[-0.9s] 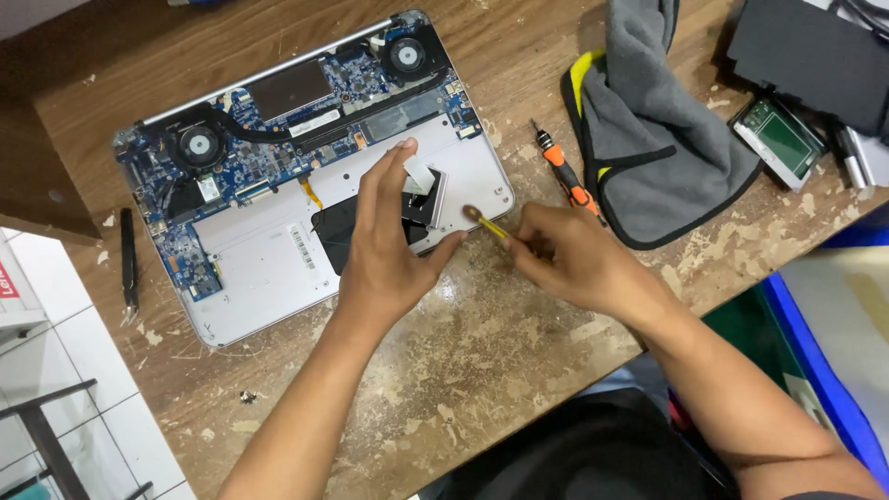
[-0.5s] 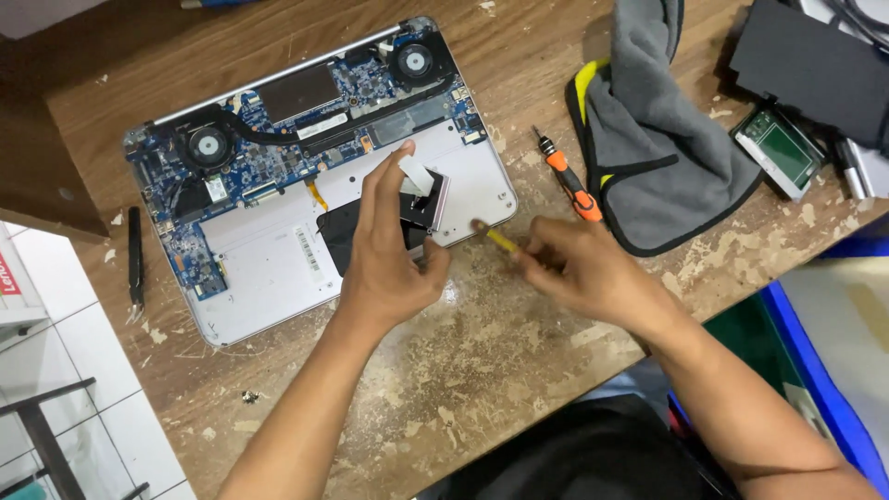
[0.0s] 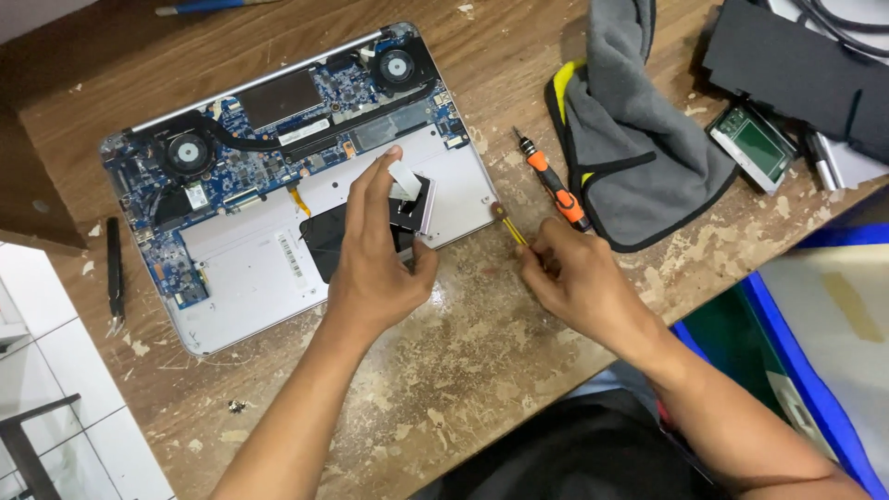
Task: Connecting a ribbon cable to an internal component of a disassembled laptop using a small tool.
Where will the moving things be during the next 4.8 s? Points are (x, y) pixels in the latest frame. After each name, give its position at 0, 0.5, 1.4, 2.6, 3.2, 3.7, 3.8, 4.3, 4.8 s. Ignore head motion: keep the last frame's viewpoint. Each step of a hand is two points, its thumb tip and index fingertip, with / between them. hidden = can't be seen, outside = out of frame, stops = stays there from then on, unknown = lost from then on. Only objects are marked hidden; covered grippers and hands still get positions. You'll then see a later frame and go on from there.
small yellow-handled brush: (513, 231) (505, 224) (502, 206) (449, 231) (464, 196) (475, 172) (467, 185) (475, 214) (483, 219)
black drive with white ribbon cable: (407, 206) (405, 208) (394, 201) (327, 185) (346, 182) (357, 180) (358, 181) (322, 179) (335, 191)
left hand: (407, 250)/(398, 153) (406, 256)/(397, 154) (394, 237)/(361, 145) (285, 195)/(274, 171) (345, 191)/(297, 164) (349, 198)/(303, 170) (352, 197)/(310, 174) (303, 197)/(284, 196) (306, 207)/(301, 208)
right hand: (524, 253)/(534, 256) (515, 246)/(527, 247) (514, 227)/(529, 232) (472, 236)/(481, 234) (490, 203)/(506, 200) (503, 180)/(506, 174) (492, 194)/(498, 193) (510, 220)/(509, 212) (513, 223)/(518, 218)

